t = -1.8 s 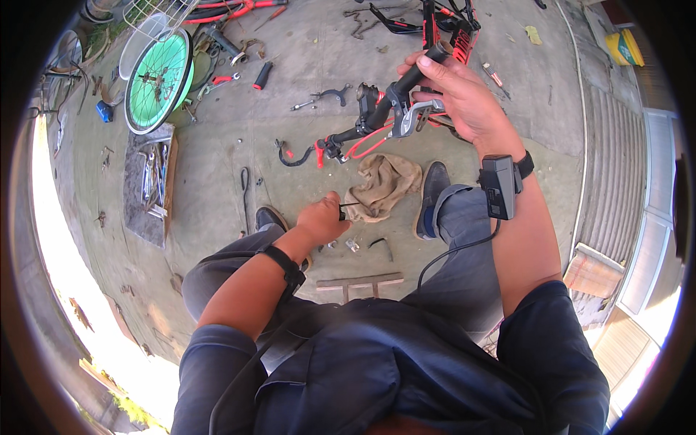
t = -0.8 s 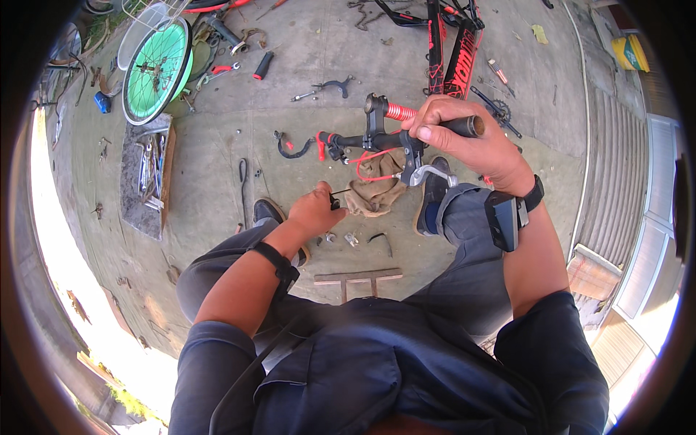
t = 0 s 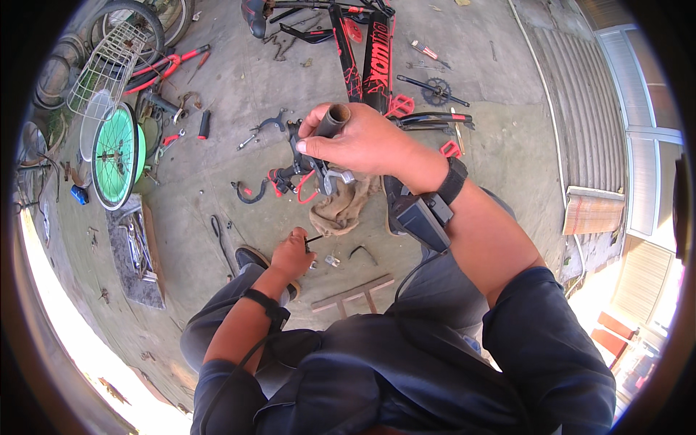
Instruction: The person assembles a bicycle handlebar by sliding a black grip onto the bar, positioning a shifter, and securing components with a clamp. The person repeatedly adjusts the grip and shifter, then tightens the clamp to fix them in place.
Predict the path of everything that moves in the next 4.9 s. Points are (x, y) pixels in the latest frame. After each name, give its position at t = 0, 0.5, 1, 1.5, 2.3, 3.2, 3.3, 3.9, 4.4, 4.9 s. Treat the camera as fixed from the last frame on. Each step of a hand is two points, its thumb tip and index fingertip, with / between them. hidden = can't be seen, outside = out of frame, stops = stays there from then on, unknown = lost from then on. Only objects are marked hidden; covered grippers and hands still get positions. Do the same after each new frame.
black bicycle handlebar with stem: (319, 139) (313, 148) (320, 145) (329, 142) (311, 145) (312, 152) stops
thin black hex key: (314, 239) (319, 246) hidden hidden (309, 171) hidden hidden hidden hidden hidden
left hand: (314, 256)/(302, 236) (315, 261)/(307, 241) (310, 191)/(301, 165) (341, 159)/(340, 133) (318, 169)/(309, 155) (352, 179)/(333, 176) (351, 179)/(333, 176) (345, 182)/(328, 177) (348, 178)/(329, 178) (360, 167)/(337, 174)
right hand: (303, 148)/(312, 140) (338, 141)/(320, 133) (313, 161)/(318, 160) (318, 165)/(321, 160) (323, 138)/(324, 123) (329, 115)/(313, 116) (324, 118)/(312, 120) stops

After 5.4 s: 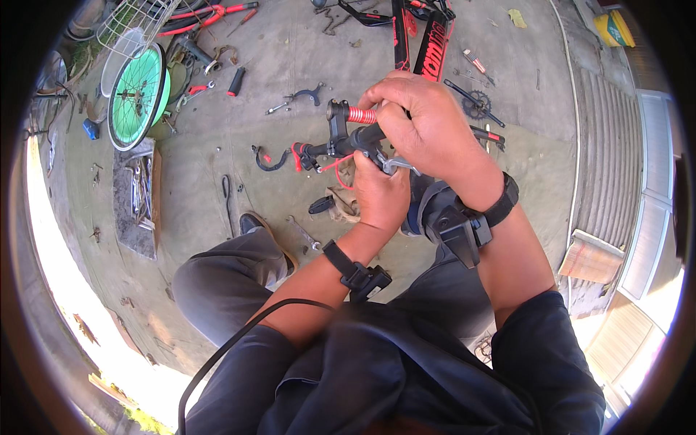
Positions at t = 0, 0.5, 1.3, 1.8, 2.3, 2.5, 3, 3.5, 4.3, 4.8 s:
black bicycle handlebar with stem: (359, 139) (362, 137) (360, 141) (358, 141) (357, 145) (357, 143) (355, 147) (357, 148) (360, 134) (370, 129)
silver brake lever with black clamp: (389, 163) (366, 171) (379, 175) (389, 167) (367, 180) (355, 175) (387, 174) (366, 180) (386, 164) (393, 160)
left hand: (403, 158)/(380, 151) (371, 181)/(360, 169) (385, 178)/(369, 165) (399, 164)/(377, 150) (367, 195)/(353, 178) (354, 195)/(349, 180) (403, 168)/(382, 155) (370, 186)/(359, 175) (345, 163)/(335, 135) (350, 154)/(349, 127)
right hand: (384, 107)/(370, 108) (389, 107)/(372, 104) (381, 110)/(369, 112) (382, 110)/(369, 113) (377, 118)/(366, 122) (378, 116)/(367, 120) (381, 114)/(368, 116) (383, 115)/(371, 118) (410, 184)/(380, 130) (368, 172)/(369, 145)

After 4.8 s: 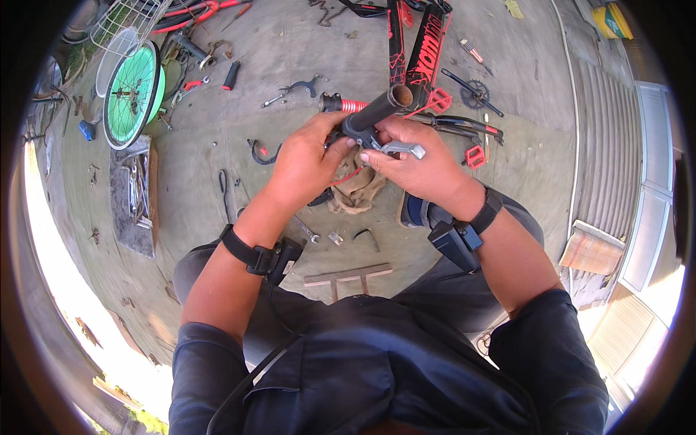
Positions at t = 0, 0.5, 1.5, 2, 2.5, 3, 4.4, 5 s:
right hand: (366, 159)/(367, 132) (368, 154)/(369, 132) (371, 160)/(368, 128) (381, 161)/(372, 122) (385, 160)/(375, 130) (391, 163)/(374, 126) (352, 147)/(356, 128) (348, 143)/(350, 130)

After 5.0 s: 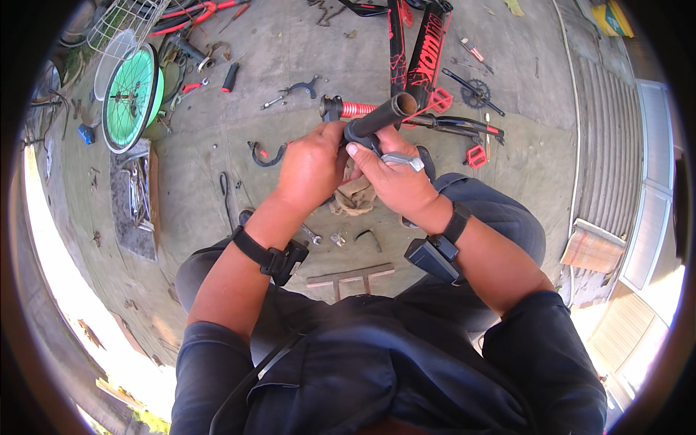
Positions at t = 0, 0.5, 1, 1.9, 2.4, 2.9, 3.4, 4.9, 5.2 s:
black bicycle handlebar with stem: (372, 121) (372, 120) (373, 115) (374, 116) (378, 119) (378, 115) (377, 115) (359, 129) (359, 129)
silver brake lever with black clamp: (396, 159) (395, 158) (396, 151) (410, 127) (418, 129) (418, 133) (421, 126) (411, 132) (411, 132)
tan cloth rag: (355, 196) (355, 196) (355, 196) (355, 196) (355, 196) (355, 196) (355, 196) (362, 179) (365, 188)
left hand: (346, 150)/(344, 131) (347, 149)/(342, 132) (348, 147)/(342, 129) (346, 145)/(343, 125) (351, 148)/(347, 128) (353, 148)/(349, 127) (357, 148)/(349, 126) (148, 184)/(150, 162) (149, 191)/(151, 169)
right hand: (350, 148)/(352, 134) (349, 148)/(348, 132) (353, 143)/(351, 119) (364, 137)/(354, 115) (372, 142)/(359, 119) (371, 137)/(359, 114) (384, 139)/(367, 113) (365, 214)/(353, 210) (346, 215)/(335, 210)

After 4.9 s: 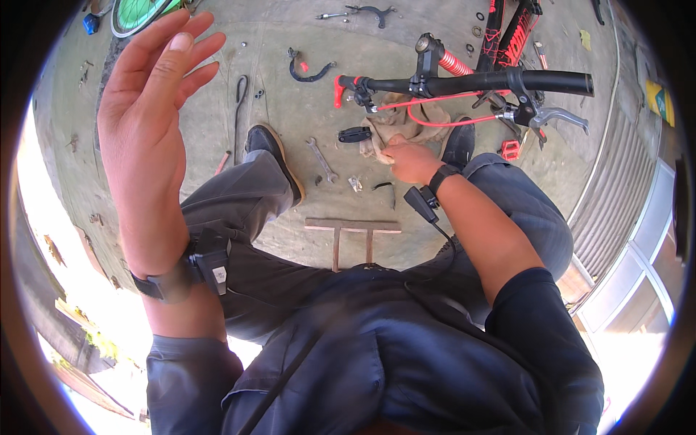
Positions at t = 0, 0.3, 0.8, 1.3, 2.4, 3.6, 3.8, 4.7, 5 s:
black bicycle handlebar with stem: (457, 84) (457, 84) (457, 84) (457, 84) (457, 84) (472, 59) stops
silver brake lever with black clamp: (541, 115) (541, 115) (541, 115) (541, 115) (504, 90) (506, 85) stops
black folding multi-tool: (353, 135) (352, 136) (340, 139) (321, 140) (457, 129) (471, 121) (472, 123) (500, 151) (478, 171)
left hand: (174, 37)/(187, 13) (169, 53)/(181, 26) (184, 50)/(196, 27) (304, 149)/(319, 112) (452, 144)/(474, 109) (458, 131)/(496, 96) (463, 134)/(494, 94) (503, 94)/(521, 127) (504, 164)/(478, 132)
right hand: (397, 166)/(383, 158) (374, 160)/(361, 152) (357, 152)/(344, 151) (358, 136)/(329, 135) (550, 113)/(540, 76) (517, 105)/(501, 73) stops

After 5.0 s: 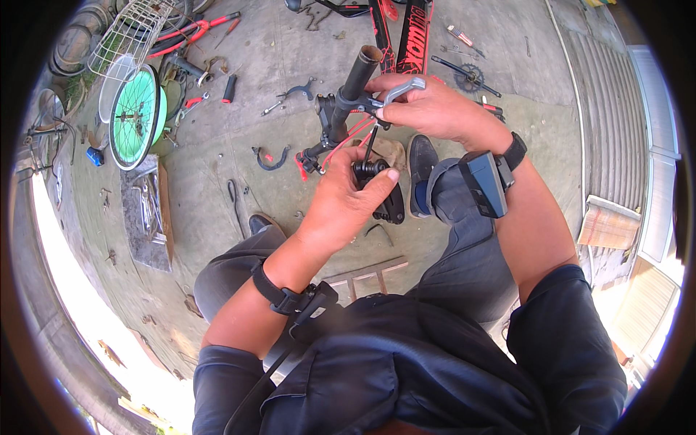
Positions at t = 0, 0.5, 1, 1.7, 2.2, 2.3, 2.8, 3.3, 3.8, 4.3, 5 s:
black folding multi-tool: (377, 185) (344, 161) (344, 155) (346, 150) (376, 165) (368, 161) (358, 172) (336, 157) (337, 155) (354, 159) (357, 175)
left hand: (390, 167)/(371, 153) (355, 167)/(333, 121) (353, 164)/(329, 115) (353, 163)/(336, 119) (344, 128)/(385, 138) (328, 125)/(384, 133) (372, 176)/(353, 145) (336, 169)/(327, 124) (335, 168)/(330, 124) (372, 166)/(346, 139) (373, 181)/(353, 156)

